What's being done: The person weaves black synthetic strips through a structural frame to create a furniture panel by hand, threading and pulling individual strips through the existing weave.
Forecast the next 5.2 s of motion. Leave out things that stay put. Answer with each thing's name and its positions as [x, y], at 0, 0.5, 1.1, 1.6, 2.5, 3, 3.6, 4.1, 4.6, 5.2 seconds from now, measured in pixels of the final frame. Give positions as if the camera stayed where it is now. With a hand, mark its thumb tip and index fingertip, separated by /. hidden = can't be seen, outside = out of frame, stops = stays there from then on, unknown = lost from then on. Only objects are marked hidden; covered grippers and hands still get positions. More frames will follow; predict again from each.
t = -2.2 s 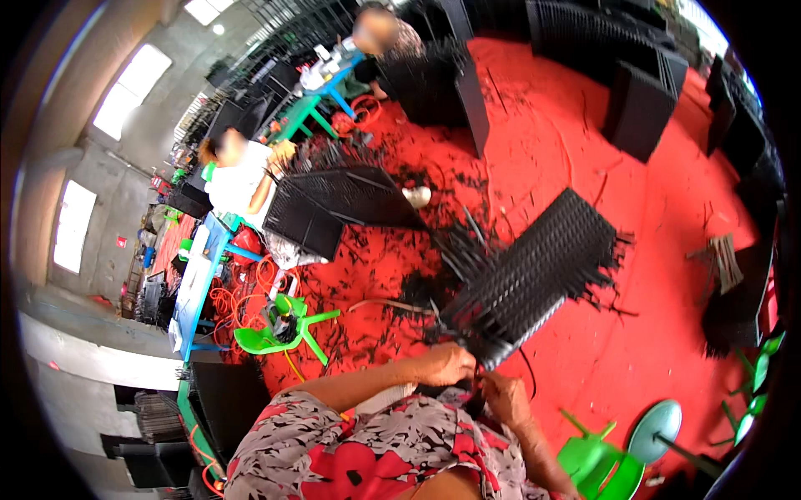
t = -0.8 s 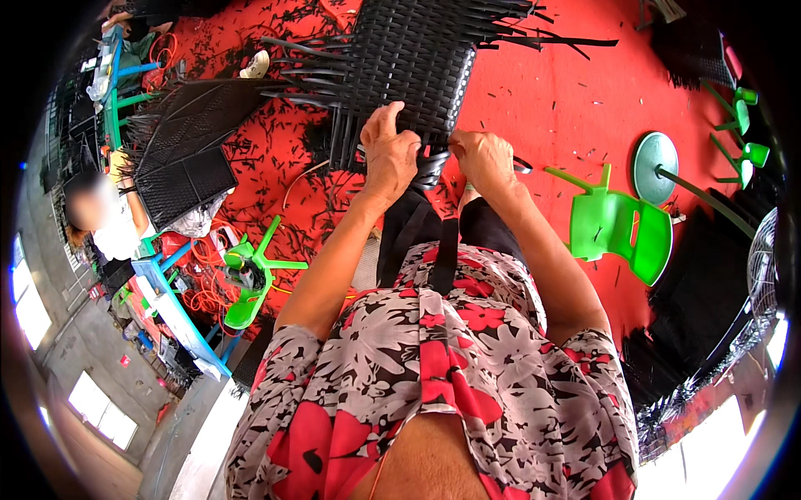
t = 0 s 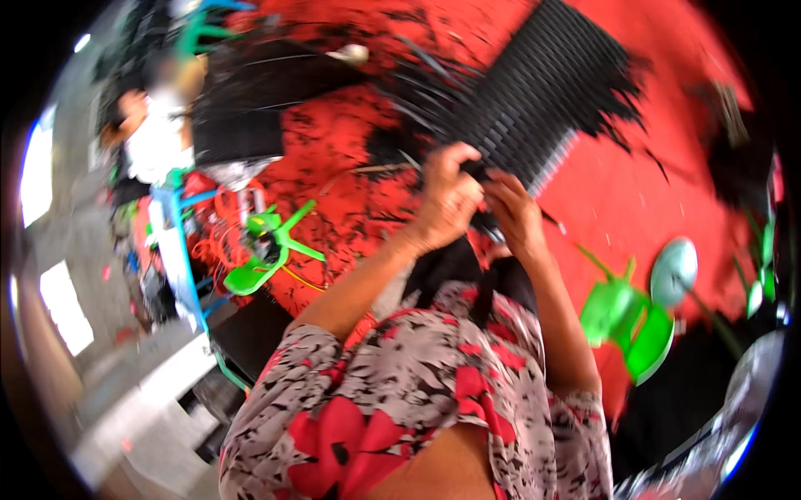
black synthetic rattan strip: [532, 206] [525, 205] [529, 208] [513, 190] [511, 195] [517, 199] [516, 208] [536, 210] [538, 215] [528, 203]
left hand: [479, 193]/[473, 195] [471, 199]/[481, 179] [454, 202]/[461, 199] [444, 176]/[456, 164] [428, 159]/[428, 148] [444, 174]/[455, 164] [450, 167]/[458, 164] [447, 169]/[464, 157] [447, 182]/[457, 163] [433, 183]/[444, 173]
right hand: [489, 199]/[486, 184] [506, 197]/[506, 196] [471, 205]/[469, 194] [480, 184]/[485, 181] [474, 177]/[473, 170] [484, 201]/[492, 198] [512, 211]/[511, 208] [570, 213]/[573, 205] [535, 232]/[537, 232] [531, 210]/[534, 204]

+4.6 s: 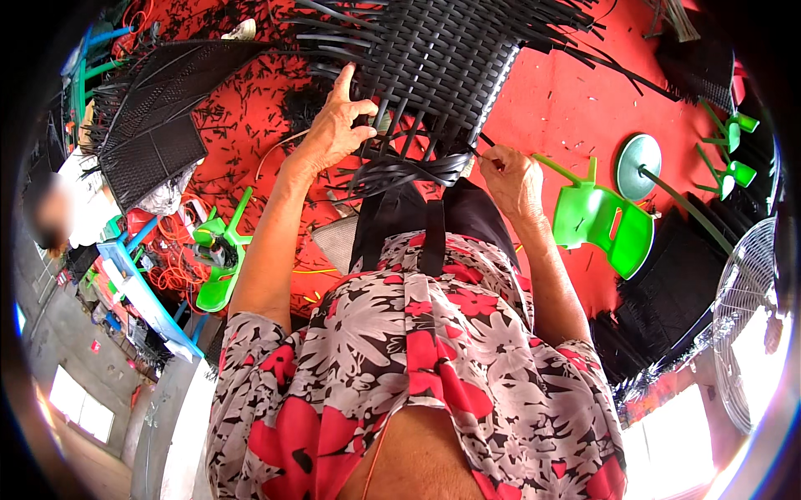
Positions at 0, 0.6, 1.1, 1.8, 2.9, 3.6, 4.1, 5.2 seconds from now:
black synthetic rattan strip: [482, 141] [467, 132] [458, 136] [406, 121] [345, 116] [407, 112] [398, 111] [427, 142]
left hand: [370, 132]/[375, 108] [355, 138]/[364, 124] [359, 130]/[359, 122] [376, 116]/[366, 110] [317, 108]/[326, 102] [407, 116]/[411, 117] [415, 116]/[414, 110] [386, 106]/[392, 122]
right hand: [484, 159]/[486, 159] [472, 138]/[474, 132] [385, 129]/[384, 115] [402, 122]/[401, 122] [368, 120]/[367, 116] [427, 111]/[429, 111] [410, 111]/[419, 111] [496, 161]/[504, 142]

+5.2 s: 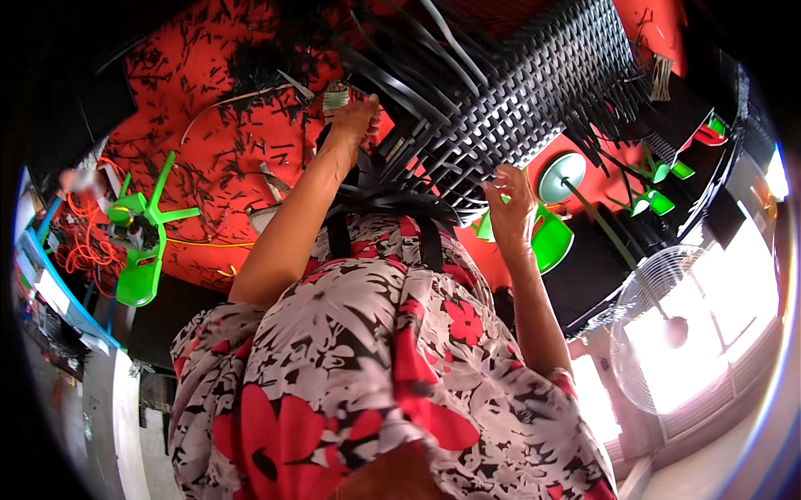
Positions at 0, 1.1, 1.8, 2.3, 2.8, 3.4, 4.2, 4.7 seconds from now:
black synthetic rattan strip: [419, 147] [413, 130] [404, 109] [426, 123] [427, 114] [436, 122] hidden hidden
left hand: [380, 98]/[380, 115] [358, 86]/[361, 87] [360, 79]/[362, 75] [370, 69]/[366, 72] [352, 59]/[344, 66] [420, 154]/[429, 152] [405, 236]/[402, 227] [437, 245]/[442, 232]
right hand: [485, 183]/[498, 170] [445, 166]/[446, 156] [421, 124]/[423, 130] [457, 157]/[465, 162] [474, 139]/[471, 145] [461, 175]/[470, 160] [443, 241]/[447, 235] [467, 251]/[466, 247]

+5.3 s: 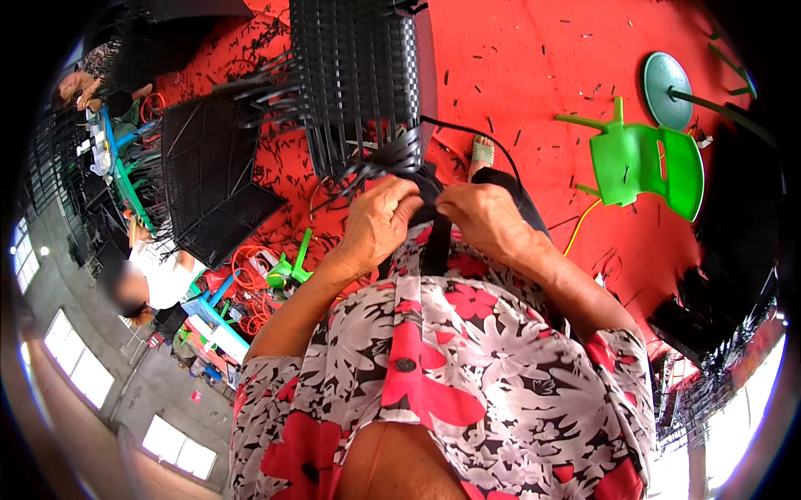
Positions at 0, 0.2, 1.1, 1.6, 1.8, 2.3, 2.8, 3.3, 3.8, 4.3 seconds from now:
black synthetic rattan strip: [482, 135] [440, 132] [428, 132] [430, 133] [429, 129] [427, 144] [418, 140] [386, 101] [419, 147] [424, 136]
left hand: [415, 201]/[416, 192] [401, 149]/[397, 130] [402, 141]/[403, 130] [403, 138]/[402, 129] [405, 139]/[405, 131] [409, 151]/[405, 151] [395, 143]/[392, 145] [291, 143]/[291, 139] [375, 162]/[370, 152] [368, 163]/[366, 152]
right hand: [447, 209]/[444, 201] [462, 146]/[465, 147] [444, 137]/[450, 141] [445, 138]/[447, 140] [447, 134]/[449, 135] [441, 149]/[447, 148] [440, 138]/[441, 132] [384, 108]/[385, 118] [430, 154]/[430, 152] [438, 140]/[439, 133]

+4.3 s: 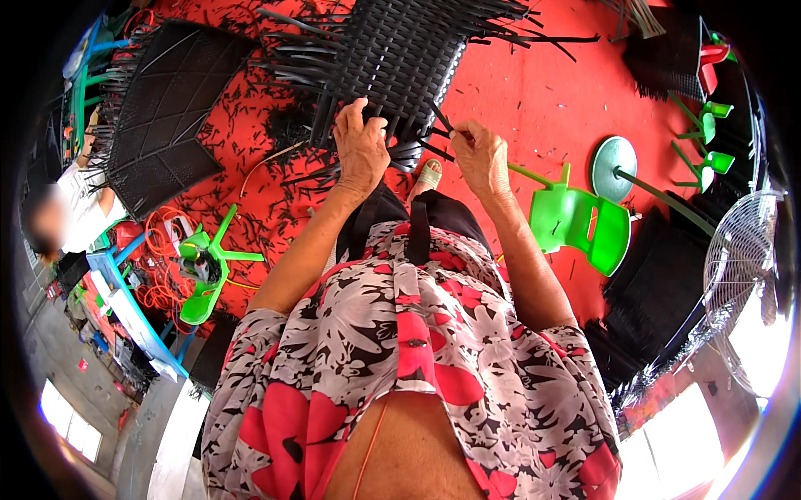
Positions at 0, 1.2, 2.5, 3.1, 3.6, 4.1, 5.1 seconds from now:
black synthetic rattan strip: [443, 127] [438, 128] [419, 135] [400, 124] [400, 110] [387, 118] [376, 114]
left hand: [377, 132]/[383, 121] [364, 131]/[359, 133] [367, 119]/[358, 113] [374, 124]/[365, 118] [377, 114]/[375, 113] [359, 110]/[355, 101] [359, 109]/[353, 104]
right hand: [455, 135]/[455, 130] [375, 134]/[369, 124] [389, 128]/[392, 124] [386, 120]/[378, 114] [386, 101]/[386, 109] [369, 106]/[375, 111] [365, 110]/[371, 114]

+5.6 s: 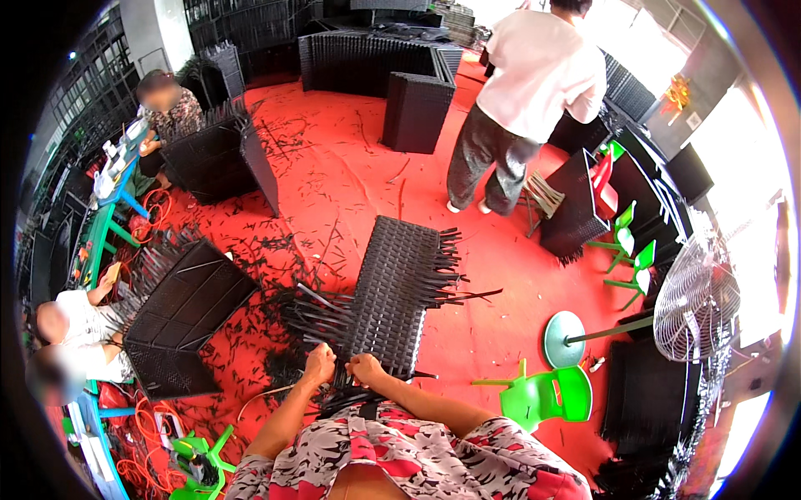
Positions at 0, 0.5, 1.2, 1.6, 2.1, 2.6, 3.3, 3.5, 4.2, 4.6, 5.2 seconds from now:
black synthetic rattan strip: [344, 364] [321, 354] [333, 359] [338, 366] [356, 337] [358, 348] [358, 362] [347, 365] [360, 375] [367, 372] [365, 360]
left hand: [335, 356]/[330, 357] [304, 348]/[301, 350] [333, 364]/[338, 359] [331, 366]/[340, 362] [328, 369]/[329, 363] [351, 366]/[345, 360] [354, 365]/[355, 364] [348, 365]/[351, 364] [295, 353]/[299, 362] [349, 366]/[352, 372] [346, 350]/[343, 351]
right hand: [347, 364]/[349, 368] [330, 361]/[328, 358] [324, 358]/[325, 356] [327, 371]/[325, 367] [359, 333]/[353, 338] [372, 348]/[367, 336] [372, 371]/[368, 366] [361, 377]/[358, 368] [417, 370]/[421, 362] [387, 381]/[391, 368] [389, 364]/[396, 359]

